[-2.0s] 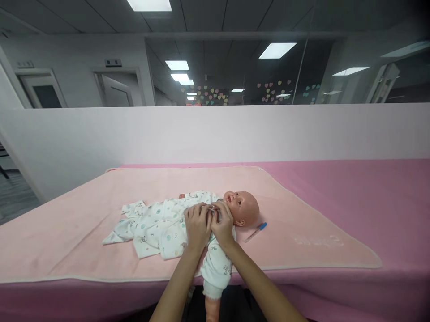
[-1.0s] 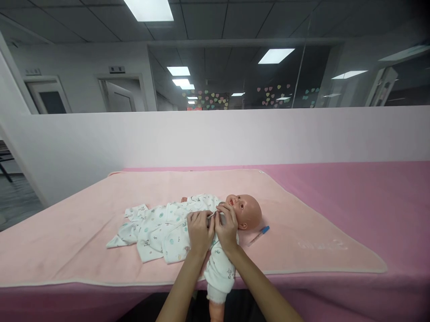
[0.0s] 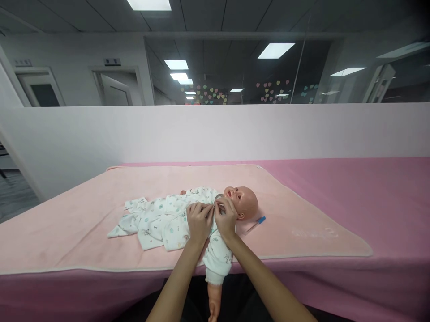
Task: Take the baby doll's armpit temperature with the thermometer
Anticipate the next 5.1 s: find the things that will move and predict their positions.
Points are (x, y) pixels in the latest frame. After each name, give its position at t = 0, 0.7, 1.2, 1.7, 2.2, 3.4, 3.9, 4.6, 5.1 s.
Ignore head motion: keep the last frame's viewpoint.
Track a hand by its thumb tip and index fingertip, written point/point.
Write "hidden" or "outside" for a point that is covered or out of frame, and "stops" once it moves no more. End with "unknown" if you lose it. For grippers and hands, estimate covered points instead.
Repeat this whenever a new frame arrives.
left hand: (213, 208)/(214, 207) (213, 208)/(214, 207) (211, 206)/(210, 205) (213, 209)/(214, 206) (212, 212)/(215, 208) (198, 212)/(200, 211) stops
right hand: (219, 204)/(215, 203) (221, 207)/(214, 205) (217, 206)/(214, 200) (219, 205)/(214, 200) (221, 205)/(215, 201) (203, 212)/(198, 210) (203, 212)/(199, 207) (203, 210)/(198, 210) (204, 209)/(200, 211)

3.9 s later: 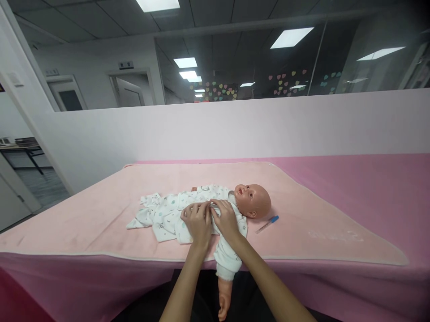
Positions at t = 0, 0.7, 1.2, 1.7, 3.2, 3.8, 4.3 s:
left hand: (207, 207)/(210, 203) (208, 206)/(211, 204) (208, 206)/(211, 205) (195, 212)/(198, 210) (191, 214)/(193, 216) (189, 219)/(194, 219) (190, 213)/(189, 222)
right hand: (213, 208)/(210, 203) (214, 206)/(209, 206) (215, 205)/(210, 207) (212, 208)/(204, 206) (196, 213)/(193, 211) (195, 214)/(193, 218) (194, 213)/(191, 209)

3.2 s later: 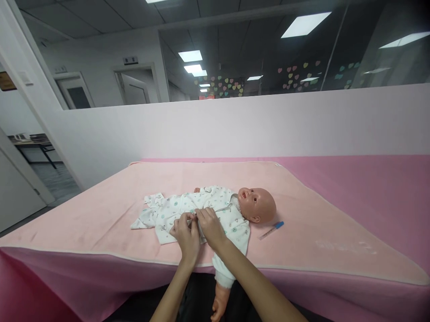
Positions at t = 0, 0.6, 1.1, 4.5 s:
thermometer with blue cap: (272, 230) (272, 230) (272, 230) (277, 202)
white patterned baby onesie: (191, 216) (192, 215) (191, 215) (199, 222)
left hand: (193, 218)/(196, 220) (192, 223)/(197, 223) (192, 217)/(192, 226) (207, 180)/(208, 187)
right hand: (199, 217)/(195, 215) (197, 217)/(196, 221) (197, 216)/(194, 212) (285, 218)/(287, 217)

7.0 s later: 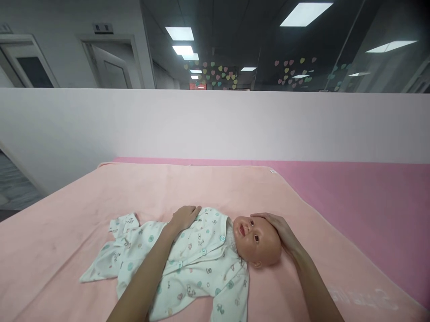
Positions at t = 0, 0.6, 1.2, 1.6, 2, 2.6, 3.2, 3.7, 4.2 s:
left hand: (201, 206)/(196, 219) (200, 206)/(196, 219) (200, 206)/(196, 219) (200, 206)/(195, 219) (200, 206)/(196, 219) (200, 206)/(196, 218) (200, 206)/(196, 219) (213, 212)/(216, 213) (221, 230)/(224, 230)
right hand: (264, 215)/(254, 216) (265, 214)/(253, 216) (272, 212)/(260, 211) (267, 213)/(256, 215) (266, 215)/(254, 217) (271, 213)/(258, 213) (268, 215)/(257, 215) (265, 216)/(254, 217) (247, 222)/(241, 227)

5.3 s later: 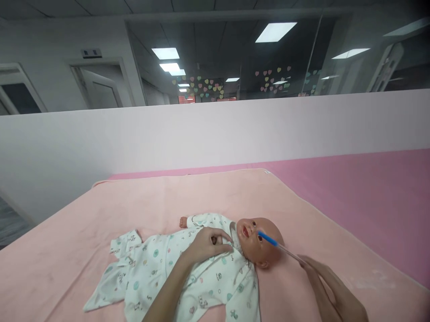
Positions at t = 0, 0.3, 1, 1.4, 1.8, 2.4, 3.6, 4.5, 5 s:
thermometer with blue cap: (280, 248) (284, 259) (293, 282) stops
left hand: (232, 249)/(231, 246) (229, 244)/(230, 242) (220, 234)/(223, 234) (226, 242)/(227, 243) (227, 241)/(227, 242) (225, 242)/(227, 243) (198, 257)/(202, 251) (204, 259)/(211, 253) (202, 259)/(207, 258)

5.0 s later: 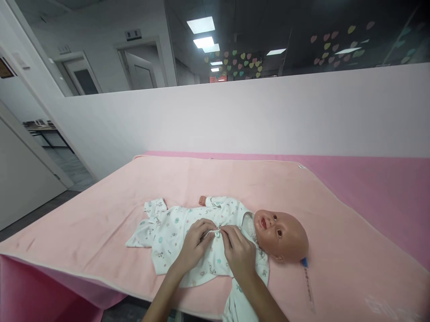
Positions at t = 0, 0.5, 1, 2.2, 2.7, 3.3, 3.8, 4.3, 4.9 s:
left hand: (215, 232)/(219, 234) (215, 234)/(219, 233) (210, 242)/(213, 231) (201, 249)/(204, 243) (200, 247)/(204, 243) (198, 248)/(203, 247) (196, 252)/(192, 259) (194, 249)/(198, 245) (194, 250)/(199, 247)
right hand: (225, 232)/(220, 232) (227, 232)/(221, 231) (228, 232)/(222, 230) (209, 244)/(202, 242) (209, 243)/(204, 239) (208, 246)/(202, 242) (209, 245)/(203, 242) (209, 244)/(204, 242) (218, 238)/(216, 228)

